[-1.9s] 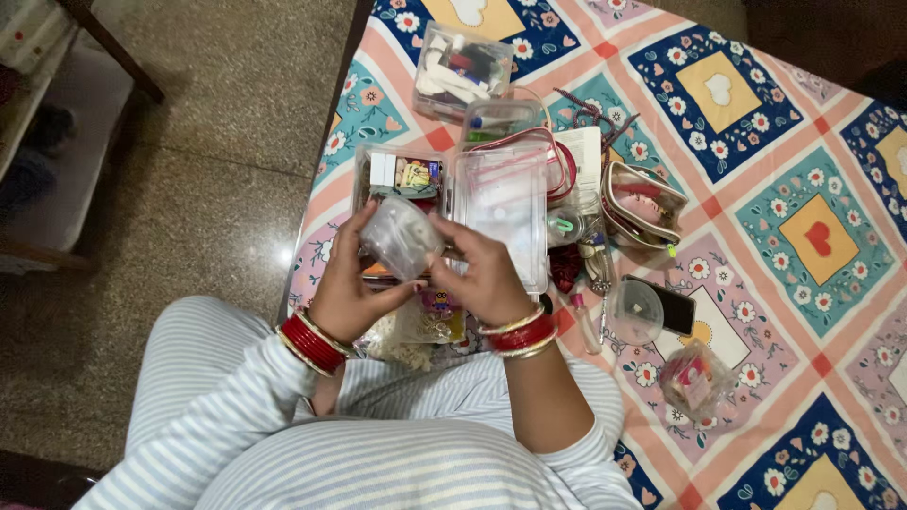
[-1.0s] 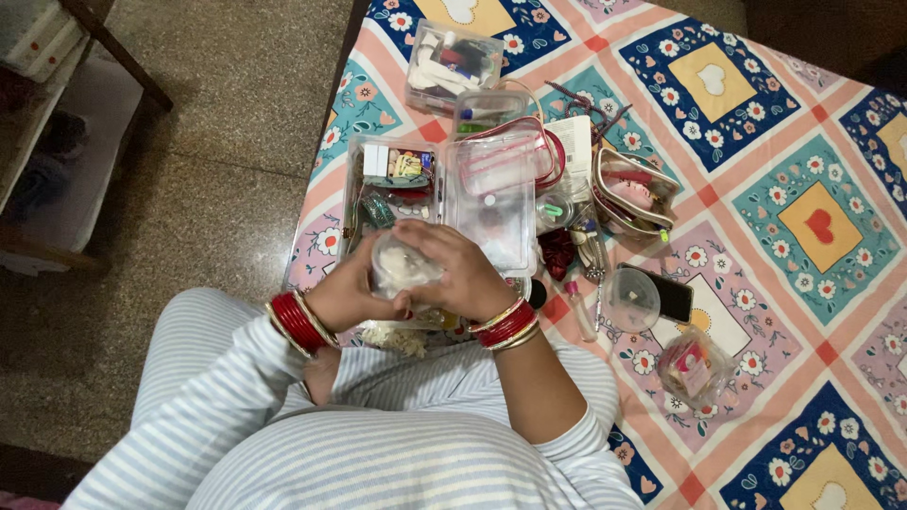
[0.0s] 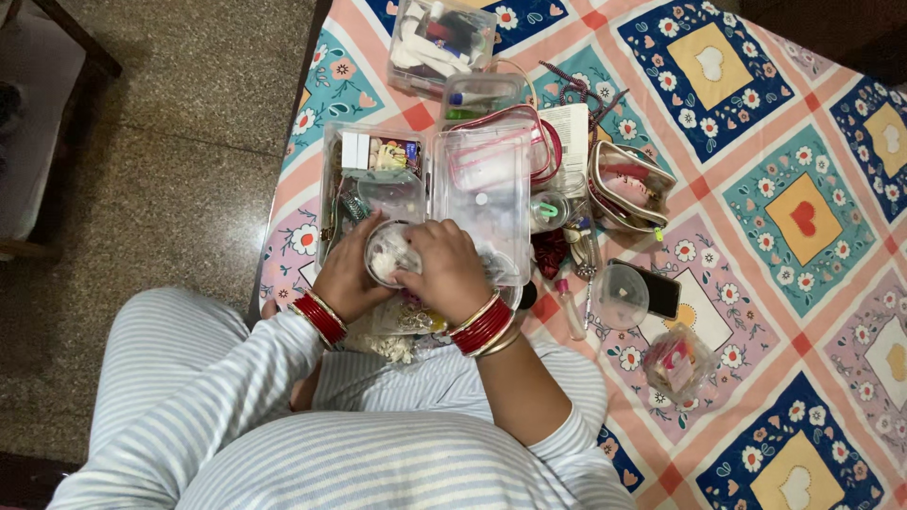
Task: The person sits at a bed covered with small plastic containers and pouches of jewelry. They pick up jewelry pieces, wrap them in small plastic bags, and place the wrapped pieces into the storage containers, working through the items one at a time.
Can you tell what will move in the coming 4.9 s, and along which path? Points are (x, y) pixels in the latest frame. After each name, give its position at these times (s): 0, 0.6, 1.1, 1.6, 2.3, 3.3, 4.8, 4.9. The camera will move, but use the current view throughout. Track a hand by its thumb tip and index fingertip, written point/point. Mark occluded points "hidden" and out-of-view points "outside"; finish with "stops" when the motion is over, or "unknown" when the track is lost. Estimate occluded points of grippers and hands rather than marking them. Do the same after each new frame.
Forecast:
small round clear plastic container: (394, 254) (397, 251) (400, 254) (404, 254) (406, 259) (420, 268) (444, 287) (444, 287)
clear packet with cream-colored jewelry: (393, 255) (465, 208) (468, 219) stops
white packet with black-bead jewelry: hidden (404, 250) (405, 255) (458, 240) (487, 212) stops
white card packet with silver jewelry: hidden hidden hidden (405, 258) (399, 265) (450, 224) (336, 210) (334, 223)
left hand: (395, 288)/(376, 211) (398, 289)/(377, 212) (397, 296)/(391, 215) (395, 296)/(391, 216) (395, 300)/(396, 226) (410, 314)/(382, 223) (312, 212)/(310, 209) (313, 224)/(310, 223)
right hand: (395, 277)/(404, 234) (466, 214)/(491, 199) (418, 272)/(408, 247) (461, 221)/(463, 217) (406, 281)/(404, 243) (483, 212)/(479, 205) (438, 250)/(438, 239) (424, 262)/(419, 246)

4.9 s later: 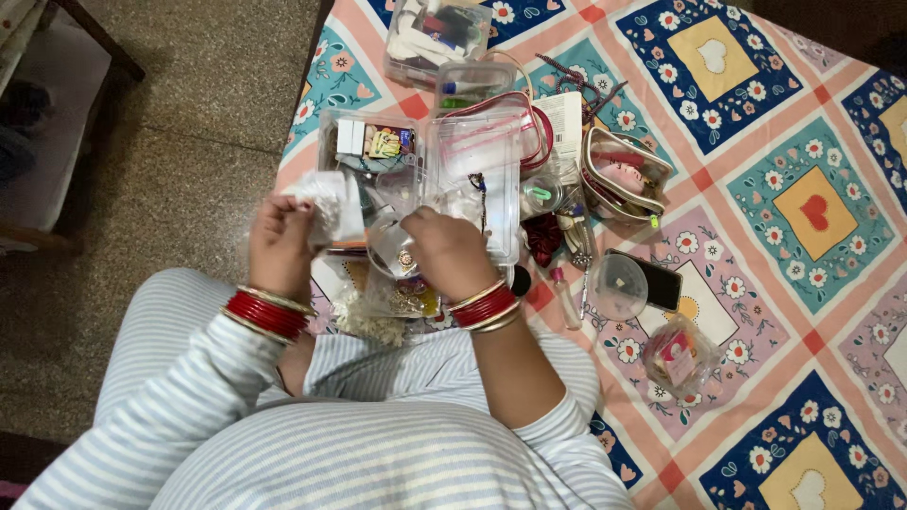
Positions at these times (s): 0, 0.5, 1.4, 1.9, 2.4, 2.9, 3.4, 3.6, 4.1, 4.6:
white card packet with silver jewelry: (327, 207) (355, 229) (371, 214) (375, 190) (346, 197) (366, 220) (364, 226) (383, 206) (438, 268) (429, 287)
white card packet with round gold ornament: (404, 258) (413, 239) (432, 198) (348, 191) (319, 198) (353, 221) (354, 228) (369, 204) (429, 254) hidden
small pouch of dark beaded jewelry: hidden hidden (403, 249) (403, 249) (403, 249) (404, 254) (430, 227) (455, 201) (468, 207) (400, 254)
crinkled clear plastic bag: hidden hidden hidden hidden hidden hidden (431, 236) (455, 212) (462, 214) (411, 245)
left hand: (304, 205)/(302, 205) (335, 227)/(340, 225) (347, 225)/(370, 209) (349, 202)/(344, 205) (316, 205)/(314, 192) (360, 245)/(367, 230) (365, 253)/(365, 225) (360, 230)/(373, 204) (420, 266)/(424, 239) (389, 265)/(394, 230)
right hand: (413, 244)/(407, 228) (406, 256)/(404, 239) (461, 194)/(462, 200) (447, 202)/(441, 197) (418, 238)/(397, 226) (411, 236)/(406, 228) (444, 207)/(449, 203) (475, 185)/(484, 178) (487, 191)/(498, 182) (453, 255)/(454, 233)

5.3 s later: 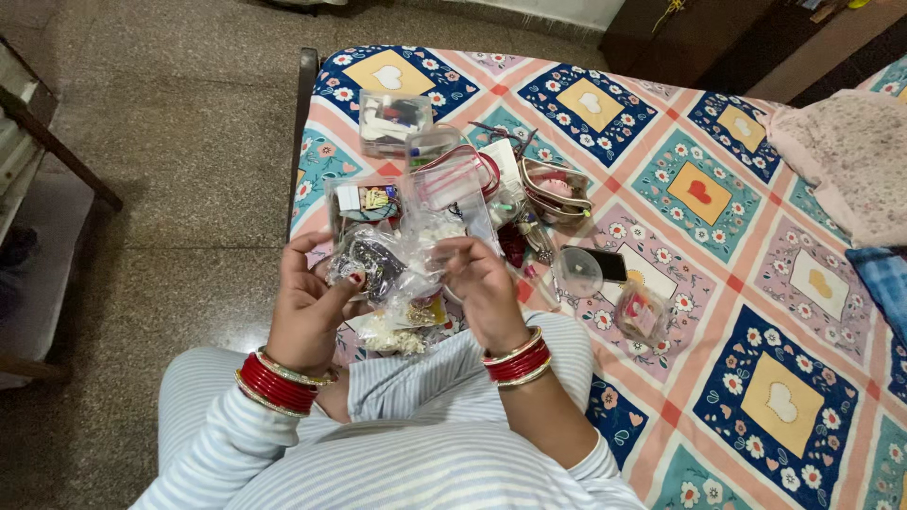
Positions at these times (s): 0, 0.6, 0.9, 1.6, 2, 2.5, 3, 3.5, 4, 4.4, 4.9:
small pouch of dark beaded jewelry: (367, 266) (350, 293) (350, 303) (368, 305) (442, 271) (431, 289) (400, 303) (380, 272) (359, 256) (356, 261) (356, 263)
crinkled clear plastic bag: (393, 265) (379, 286) (377, 304) (376, 308) (362, 299) (349, 356) (362, 382) (371, 337) (377, 315) (380, 315) (373, 326)
left hand: (351, 282)/(332, 240) (345, 311)/(336, 242) (338, 306)/(324, 250) (320, 298)/(323, 285) (300, 288)/(305, 278) (335, 302)/(357, 296) (368, 303)/(393, 291) (355, 281)/(369, 270) (347, 275)/(359, 259) (348, 276)/(355, 256) (340, 276)/(358, 265)
right hand: (452, 264)/(448, 248) (430, 300)/(426, 294) (432, 313)/(431, 317) (414, 300)/(416, 297) (475, 264)/(471, 257) (464, 269)/(459, 256) (432, 282)/(430, 269) (407, 314)/(412, 292) (394, 333)/(394, 305) (405, 329)/(424, 320) (400, 359)/(380, 337)

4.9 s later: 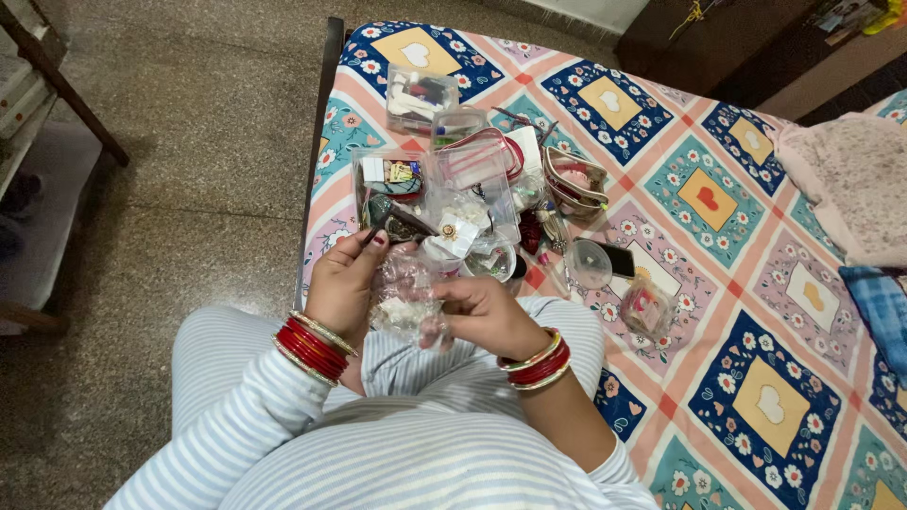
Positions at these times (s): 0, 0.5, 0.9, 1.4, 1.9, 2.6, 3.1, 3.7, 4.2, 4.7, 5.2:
small pouch of dark beaded jewelry: (405, 224) (406, 233) (400, 239) (405, 239) (415, 219) (323, 205) (307, 230) hidden hidden hidden hidden
crinkled clear plastic bag: (407, 290) (405, 299) (400, 301) (408, 291) (426, 257) (332, 258) (310, 286) (345, 292) (423, 266) stops
tiny gold jewelry piece: hidden hidden hidden hidden hidden hidden hidden (406, 232) (442, 206) (470, 214) (453, 213)
left hand: (378, 240)/(394, 231) (381, 245)/(400, 237) (377, 249)/(395, 241) (383, 249)/(395, 244) (397, 219)/(408, 217) (303, 220)/(308, 214) (283, 233)/(294, 230) (361, 241)/(369, 228) (436, 212)/(435, 203) (415, 208)/(420, 205) (418, 215)/(427, 215)
right hand: (431, 322)/(411, 302) (395, 327)/(388, 308) (388, 315)/(381, 290) (400, 297)/(394, 283) (425, 270)/(421, 257) (455, 266)/(443, 260) (382, 351)/(383, 349) (416, 238)/(413, 240) (452, 205)/(444, 209) (478, 218)/(453, 189) (467, 212)/(461, 203)

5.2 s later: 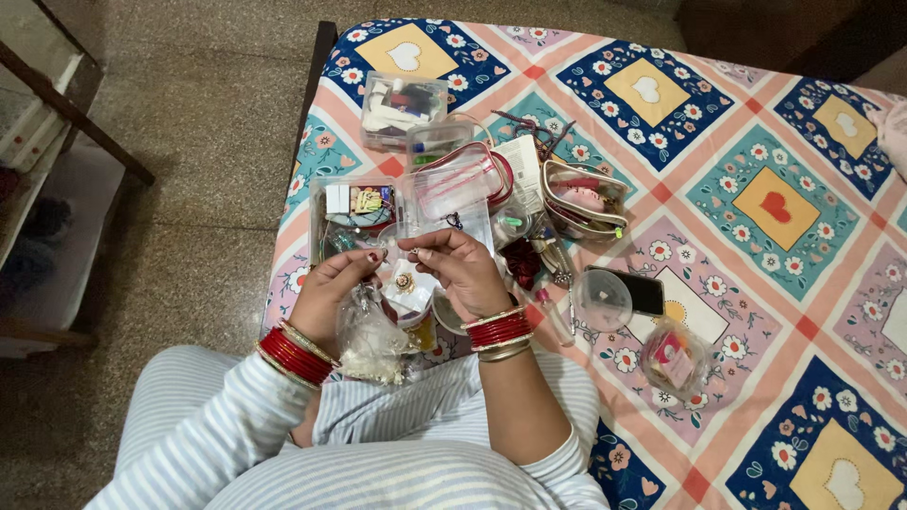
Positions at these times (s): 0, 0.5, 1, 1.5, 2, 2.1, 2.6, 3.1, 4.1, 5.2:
crinkled clear plastic bag: (370, 326) (367, 328) (341, 330) (372, 338) (371, 333) (369, 333) (357, 335) (347, 337) (371, 347) (380, 335)
tiny gold jewelry piece: (408, 255) (395, 255) (414, 261) (394, 269) (393, 266) (391, 268) (386, 277) hidden hidden hidden
left hand: (367, 260)/(381, 257) (368, 258)/(382, 255) (334, 262)/(350, 261) (373, 274)/(383, 267) (383, 276)/(389, 266) (383, 278)/(384, 268) (377, 291)/(365, 278) (343, 273)/(348, 270) (362, 285)/(370, 285) (390, 276)/(394, 275)
right hand: (426, 252)/(419, 242) (423, 256)/(431, 244) (425, 259)/(437, 245) (407, 274)/(419, 254) (402, 273)/(410, 259) (402, 279)/(410, 264) (402, 287)/(415, 268) (395, 317)/(390, 310) (388, 303)/(387, 296) (404, 255)/(389, 262)

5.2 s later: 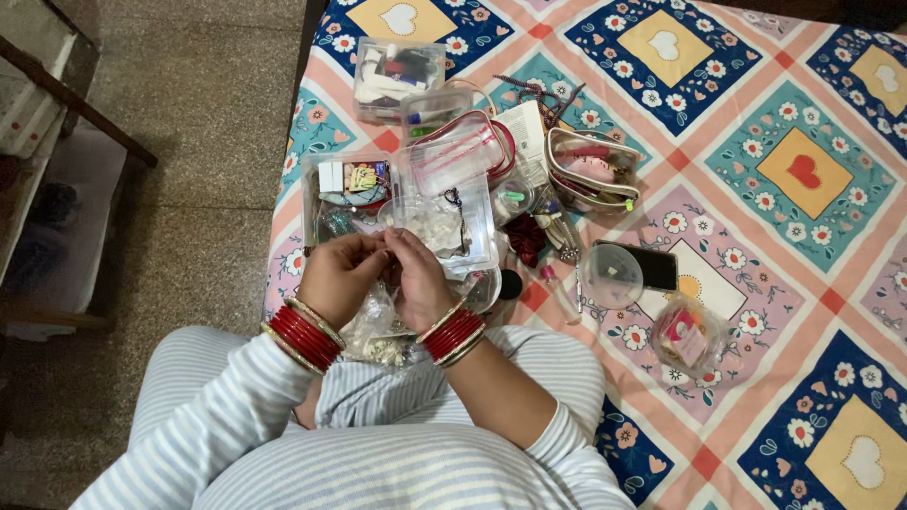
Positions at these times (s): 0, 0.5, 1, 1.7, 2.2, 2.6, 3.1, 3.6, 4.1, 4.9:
small pouch of dark beaded jewelry: hidden (362, 259) (370, 283) (357, 268) (365, 253) (364, 260) (363, 268) (353, 273) (346, 284) (320, 316)
crinkled clear plastic bag: (371, 317) (333, 314) (336, 338) stops
left hand: (384, 254)/(388, 253) (334, 252)/(352, 232) (360, 267)/(369, 254) (334, 239)/(343, 236) (377, 283)/(369, 216) (373, 292)/(376, 229) (368, 298)/(378, 243) (355, 302)/(368, 248) (352, 317)/(352, 247) (331, 349)/(339, 277)
right hand: (397, 232)/(382, 240) (412, 233)/(394, 232) (388, 257)/(383, 255) (389, 262)/(389, 266) (408, 245)/(400, 252) (402, 260)/(399, 261) (399, 263)/(400, 270) (386, 272)/(394, 272) (375, 289)/(376, 280) (351, 311)/(352, 305)

